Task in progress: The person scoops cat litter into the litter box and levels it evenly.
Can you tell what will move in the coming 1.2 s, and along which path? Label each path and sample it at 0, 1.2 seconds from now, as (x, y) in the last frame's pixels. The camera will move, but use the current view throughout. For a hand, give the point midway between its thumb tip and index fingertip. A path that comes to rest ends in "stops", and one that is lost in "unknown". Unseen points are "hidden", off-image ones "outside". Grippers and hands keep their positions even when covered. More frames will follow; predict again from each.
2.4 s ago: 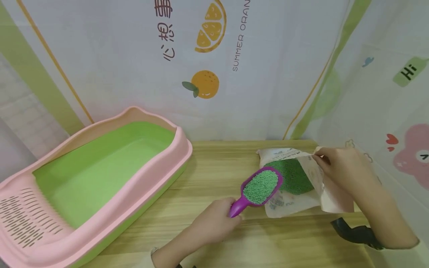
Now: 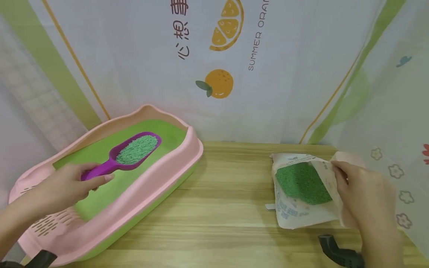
purple plastic scoop: (132, 153) (125, 159)

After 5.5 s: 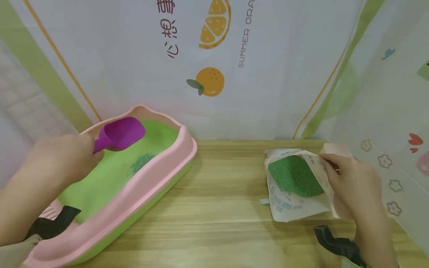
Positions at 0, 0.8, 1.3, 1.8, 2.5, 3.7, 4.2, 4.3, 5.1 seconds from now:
purple plastic scoop: (121, 135) (202, 143) (241, 175) (265, 190) (281, 194) (282, 191) (284, 186) (284, 185) (286, 182)
left hand: (94, 154) (174, 171) (209, 199) (232, 214) (258, 214) (274, 208) (280, 206) (281, 204) (287, 198)

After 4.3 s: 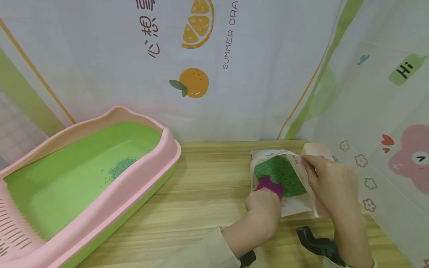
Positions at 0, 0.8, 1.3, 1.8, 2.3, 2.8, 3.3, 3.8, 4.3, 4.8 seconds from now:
purple plastic scoop: (269, 188) (271, 184) (272, 181) stops
left hand: (266, 207) (272, 200) (274, 201) (272, 202) (270, 198) (266, 196) (265, 195) (262, 191) (262, 193) (257, 193)

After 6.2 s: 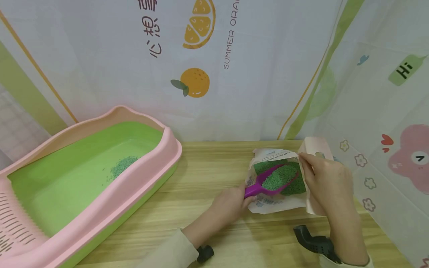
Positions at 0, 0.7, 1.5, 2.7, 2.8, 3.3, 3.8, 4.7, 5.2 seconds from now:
purple plastic scoop: (273, 181) (268, 184) (239, 193) (154, 172) (147, 173) (115, 164) (103, 163) (94, 169) (99, 174)
left hand: (248, 197) (241, 201) (207, 211) (110, 204) (101, 205) (63, 195) (54, 190) (52, 185) (64, 187)

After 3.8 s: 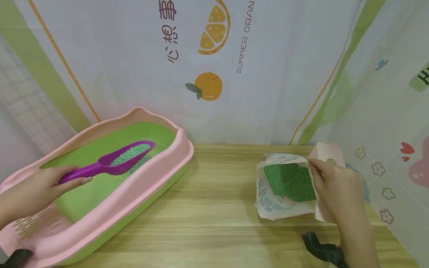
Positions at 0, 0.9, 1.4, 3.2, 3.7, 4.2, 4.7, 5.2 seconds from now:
purple plastic scoop: (121, 159) (113, 165) (117, 170) hidden hidden (111, 152) (113, 149) (147, 154)

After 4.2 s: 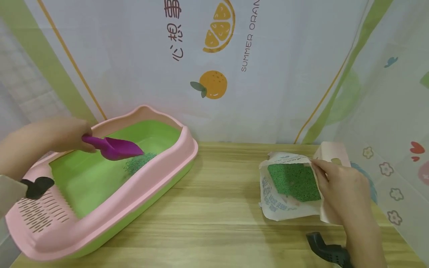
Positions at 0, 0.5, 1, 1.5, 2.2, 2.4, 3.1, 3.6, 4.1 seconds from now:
purple plastic scoop: (117, 149) (119, 146) (152, 151) (198, 173) (254, 204) (261, 204) (275, 202) (279, 202) (282, 199)
left hand: (86, 151) (80, 160) (108, 173) (157, 191) (217, 217) (227, 218) (253, 219) (258, 219) (266, 214)

